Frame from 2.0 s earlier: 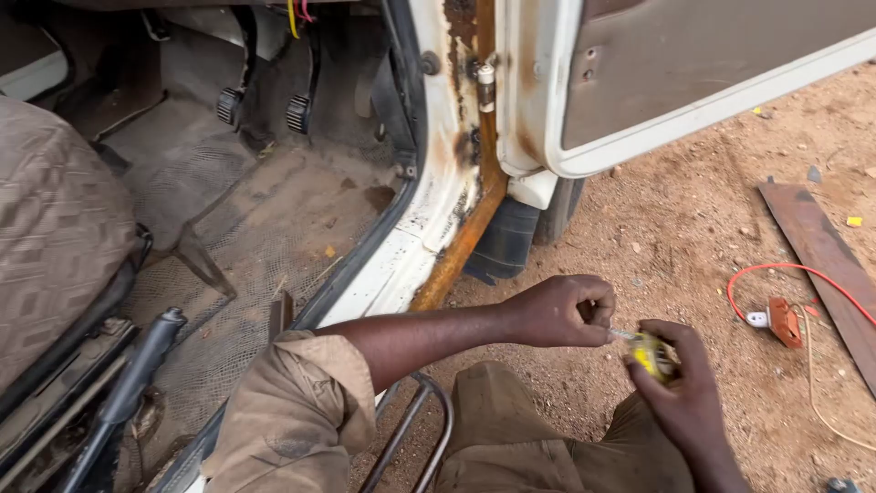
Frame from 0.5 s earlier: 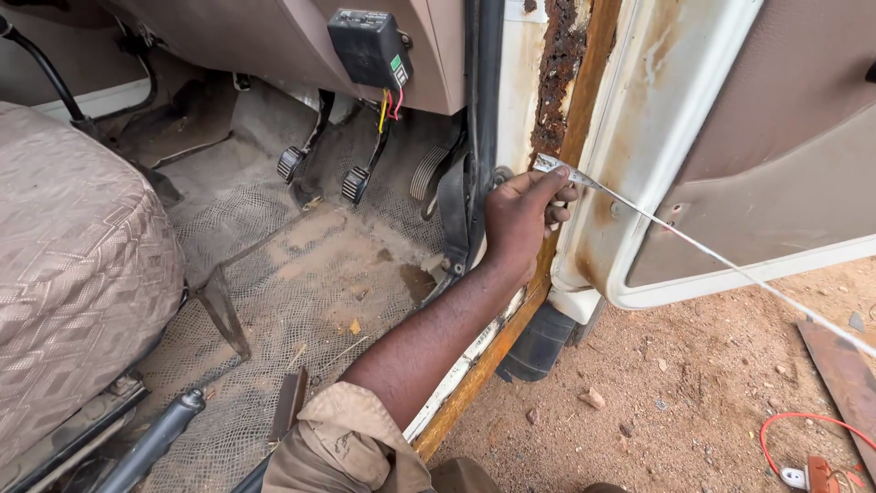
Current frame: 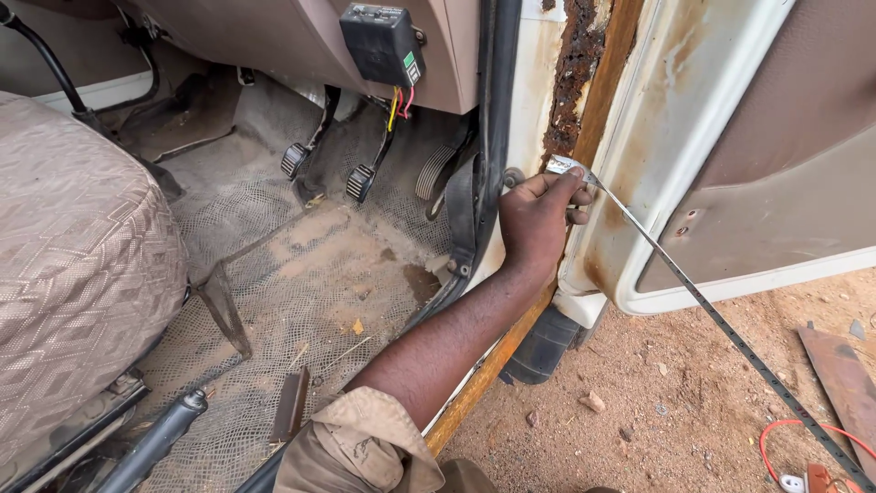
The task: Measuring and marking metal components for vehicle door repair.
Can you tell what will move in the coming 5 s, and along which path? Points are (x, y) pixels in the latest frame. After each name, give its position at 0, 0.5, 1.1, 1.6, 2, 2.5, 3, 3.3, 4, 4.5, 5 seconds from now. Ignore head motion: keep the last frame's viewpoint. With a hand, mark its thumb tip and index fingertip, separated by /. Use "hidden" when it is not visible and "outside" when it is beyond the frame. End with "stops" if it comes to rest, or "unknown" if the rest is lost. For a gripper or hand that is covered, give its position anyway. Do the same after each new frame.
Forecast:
yellow tape measure: (712, 315) (695, 312) (525, 488) (501, 361) (522, 492) (530, 487) outside outside outside outside (563, 402)
left hand: (576, 175)/(583, 186) (575, 170)/(578, 183) (559, 203)/(565, 161) (560, 228)/(570, 189) (570, 262)/(562, 234) (571, 239)/(557, 245) (555, 236)/(537, 248) (559, 238)/(536, 256) (541, 246)/(526, 244) (523, 234)/(512, 245) (545, 222)/(530, 236)

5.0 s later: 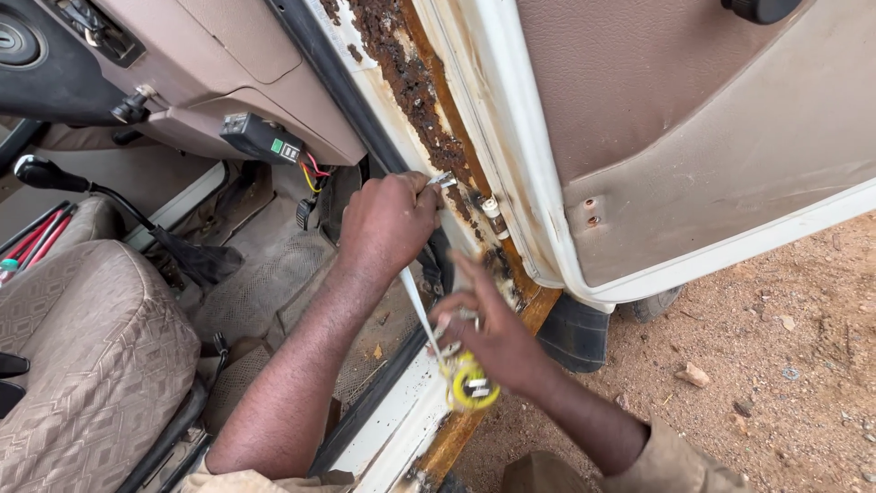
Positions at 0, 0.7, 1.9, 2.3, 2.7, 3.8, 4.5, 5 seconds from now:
yellow tape measure: (471, 382) (479, 348) (360, 456) (252, 403) (258, 386) (393, 276) (398, 262) (397, 266)
left hand: (433, 189)/(431, 206) (464, 239)/(470, 246) (409, 411)/(431, 386) (302, 334)/(307, 315) (296, 324)/(300, 299) (422, 198)/(419, 194) (416, 189)/(422, 188) (416, 189)/(413, 191)
right hand: (442, 318)/(453, 250) (487, 238)/(493, 199) (714, 265)/(702, 270) (426, 239)/(433, 216) (405, 252)/(423, 207) (438, 230)/(448, 177) (431, 246)/(445, 180) (429, 252)/(441, 181)

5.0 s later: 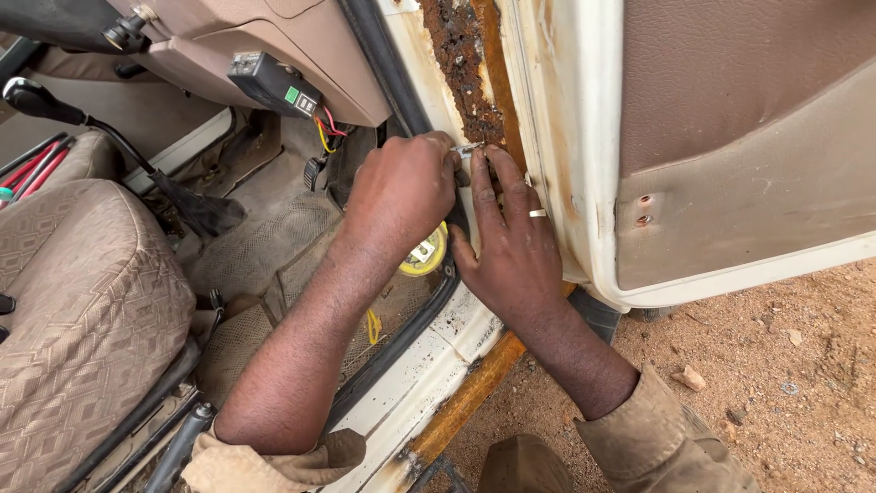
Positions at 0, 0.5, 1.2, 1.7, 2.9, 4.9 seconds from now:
yellow tape measure: (423, 251) (423, 261) (315, 309) (280, 356) (263, 381) hidden
left hand: (448, 160)/(443, 163) (454, 163)/(445, 175) (364, 219)/(357, 211) (314, 260)/(313, 272) (299, 286)/(292, 290) unknown
right hand: (459, 235)/(480, 152) (470, 235)/(483, 168) (422, 349)/(410, 306) (538, 424)/(528, 411) (628, 430)/(628, 427) outside

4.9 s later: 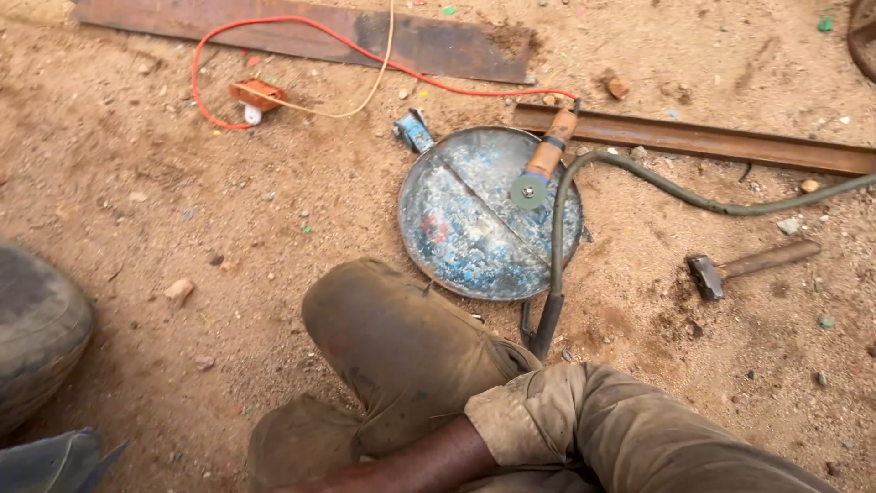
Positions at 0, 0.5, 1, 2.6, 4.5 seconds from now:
orange angle grinder with red cord: (546, 156) (546, 156) (546, 156) (568, 139) (491, 193)
right hand: outside/(252, 478) (492, 207)/(485, 197) (471, 173)/(458, 173) (543, 152)/(571, 154) (439, 184)/(434, 151)

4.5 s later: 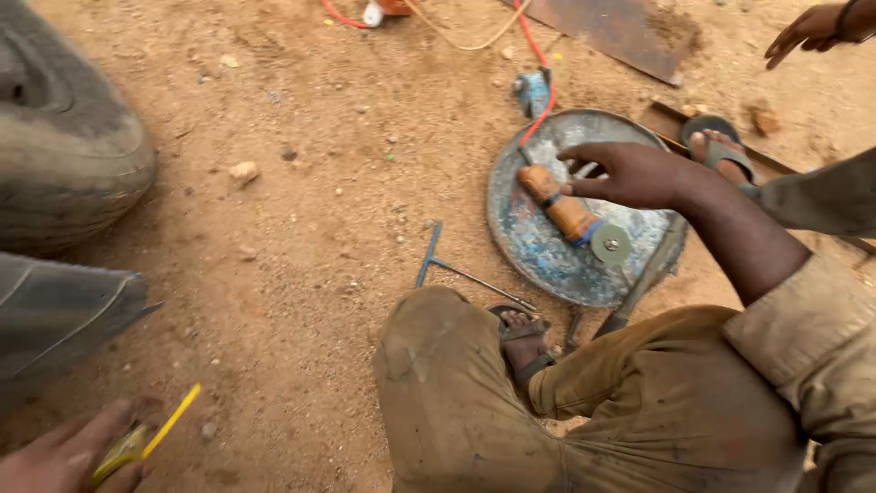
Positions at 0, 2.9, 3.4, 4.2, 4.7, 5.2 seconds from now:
yellow tape measure: hidden (109, 444) (20, 449) (269, 452) (337, 452) (323, 424)
long rusty flat metal sheet: (609, 27) hidden hidden (326, 243) (351, 294) (301, 288)

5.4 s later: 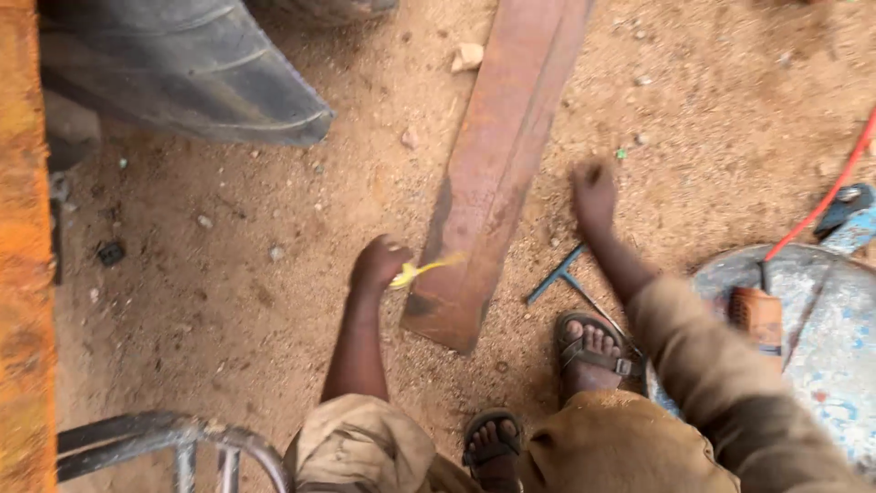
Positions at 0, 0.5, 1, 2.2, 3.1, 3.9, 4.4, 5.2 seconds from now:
yellow tape measure: (401, 275) (429, 286) (478, 268) (612, 304) (554, 279) (568, 277) stops
long rusty flat metal sheet: (504, 151) (504, 151) (565, 166) (695, 121) stops
left hand: (410, 251)/(405, 249) (439, 272)/(427, 259) (496, 249)/(494, 249) (619, 315)/(634, 271) (543, 282)/(538, 282) (555, 277)/(552, 269) (555, 271)/(556, 260) (558, 274)/(554, 268)
right hand: (572, 167)/(583, 176) (520, 249)/(514, 244) (589, 218)/(583, 224) (626, 294)/(619, 306) (660, 289)/(671, 286) outside (730, 364)/(704, 326) outside

